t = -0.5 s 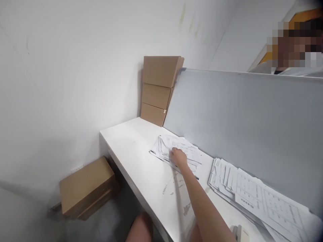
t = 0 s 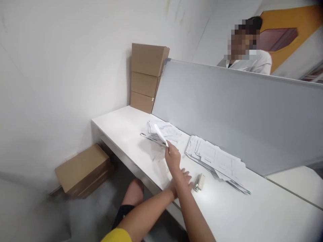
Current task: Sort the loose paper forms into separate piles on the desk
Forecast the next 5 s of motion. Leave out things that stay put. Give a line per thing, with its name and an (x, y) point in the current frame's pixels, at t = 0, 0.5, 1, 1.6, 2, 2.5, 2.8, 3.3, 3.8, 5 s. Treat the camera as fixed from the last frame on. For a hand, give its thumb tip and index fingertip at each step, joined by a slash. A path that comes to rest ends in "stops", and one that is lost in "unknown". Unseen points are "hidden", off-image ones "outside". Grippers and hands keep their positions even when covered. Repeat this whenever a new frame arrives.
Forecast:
paper forms with dense print: (160, 134) (154, 174) (175, 186) (175, 178) (174, 177) (178, 175) (177, 174) (183, 186) (185, 204) (211, 205)
left hand: (193, 182)/(194, 177) (138, 186)/(149, 178) (154, 185)/(153, 179) (152, 160)/(151, 158) (153, 154)/(150, 145) (168, 165)/(166, 153) (170, 166)/(165, 150) (171, 174)/(169, 166) (169, 185)/(171, 178) (189, 179)/(191, 175)
right hand: (167, 146)/(165, 139) (171, 198)/(165, 185) (158, 206)/(161, 190) (162, 194)/(162, 183) (187, 203)/(187, 193) (188, 207)/(183, 193) (189, 209)/(182, 194) (214, 219)/(203, 212) (212, 228)/(205, 222) (242, 226)/(237, 225)

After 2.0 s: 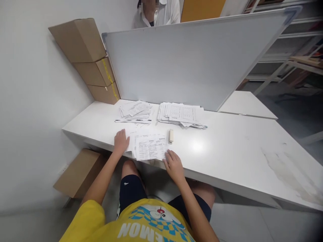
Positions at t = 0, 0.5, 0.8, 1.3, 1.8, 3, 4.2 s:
paper forms with dense print: (150, 147) (153, 144) (152, 143) (155, 149) (160, 161) (180, 152) (182, 150)
left hand: (129, 137)/(125, 131) (144, 140)/(141, 132) (143, 140)/(138, 129) (143, 145)/(143, 140) (146, 154)/(148, 148) (162, 143)/(164, 139) (170, 142)/(176, 136)
right hand: (163, 159)/(162, 153) (166, 162)/(160, 154) (167, 162)/(160, 155) (180, 159)/(174, 159) (177, 166)/(175, 165) (199, 155)/(197, 156) (200, 151)/(197, 151)

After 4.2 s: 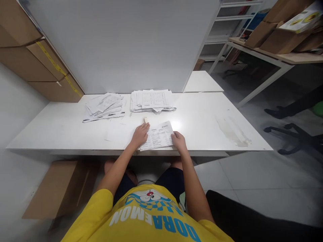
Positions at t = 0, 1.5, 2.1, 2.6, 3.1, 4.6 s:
paper forms with dense print: (157, 136) (160, 137) (159, 135) (168, 134) (161, 102) (158, 103)
left hand: (145, 133)/(150, 125) (148, 133)/(153, 126) (144, 134)/(152, 128) (134, 132)/(137, 125) (121, 135)/(120, 129) unknown
right hand: (172, 134)/(170, 134) (175, 136)/(173, 135) (173, 135)/(172, 135) (185, 134)/(184, 132) (173, 103)/(172, 101) (129, 127)/(128, 128)

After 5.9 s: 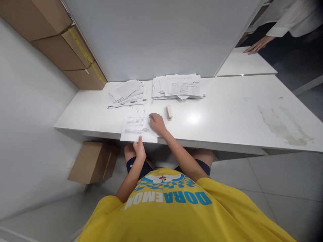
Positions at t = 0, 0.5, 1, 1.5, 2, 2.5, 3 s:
paper forms with wide margins: (139, 128) (140, 131) (137, 131) (175, 114) (169, 124) (174, 116) (176, 128)
left hand: (140, 135)/(140, 135) (141, 136)/(138, 133) (140, 136)/(137, 132) (152, 125)/(147, 119) (157, 129)/(152, 121) (157, 127)/(155, 121) (156, 117)/(157, 113)
right hand: (152, 120)/(148, 116) (151, 119)/(147, 119) (158, 128)/(157, 123) (191, 122)/(191, 119) (183, 131)/(185, 126) (191, 126)/(189, 123) (193, 127)/(190, 125)

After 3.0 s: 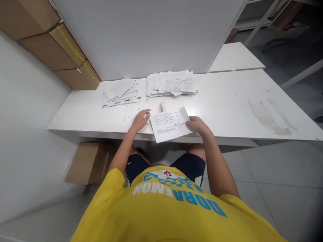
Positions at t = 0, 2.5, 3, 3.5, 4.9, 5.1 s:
paper forms with wide margins: (171, 124) (179, 81) stops
blank white paper sheets: (121, 88) (120, 90) (122, 91) (126, 91) (144, 130) (145, 134)
left hand: (150, 114)/(151, 110) (121, 98)/(113, 95) (121, 98)/(122, 98) (123, 98)/(122, 95) (132, 131)/(131, 133) (132, 136)/(134, 139)
right hand: (186, 123)/(184, 121) (192, 108)/(193, 105) unknown

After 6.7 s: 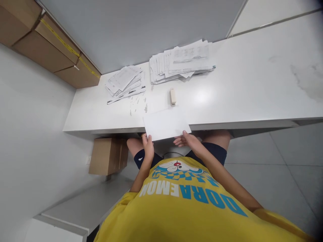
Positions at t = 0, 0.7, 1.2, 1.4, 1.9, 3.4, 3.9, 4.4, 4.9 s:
blank white paper sheets: (167, 124) (165, 126) (172, 116) (174, 120) (183, 117) (213, 84) (195, 57) (185, 61) (185, 61)
left hand: (150, 134)/(150, 136) (149, 134)/(148, 135) (157, 127)/(154, 122) (157, 127)/(152, 121) (162, 123)/(163, 117) (173, 107)/(177, 98) (171, 107)/(176, 99) (173, 107)/(177, 99) (156, 95)/(158, 85)
right hand: (183, 130)/(176, 140) (184, 129)/(182, 130) (190, 121)/(192, 122) (191, 123)/(194, 125) (203, 122)/(203, 123) (245, 81)/(242, 81) (206, 67)/(208, 62) (212, 69)/(212, 67) unknown

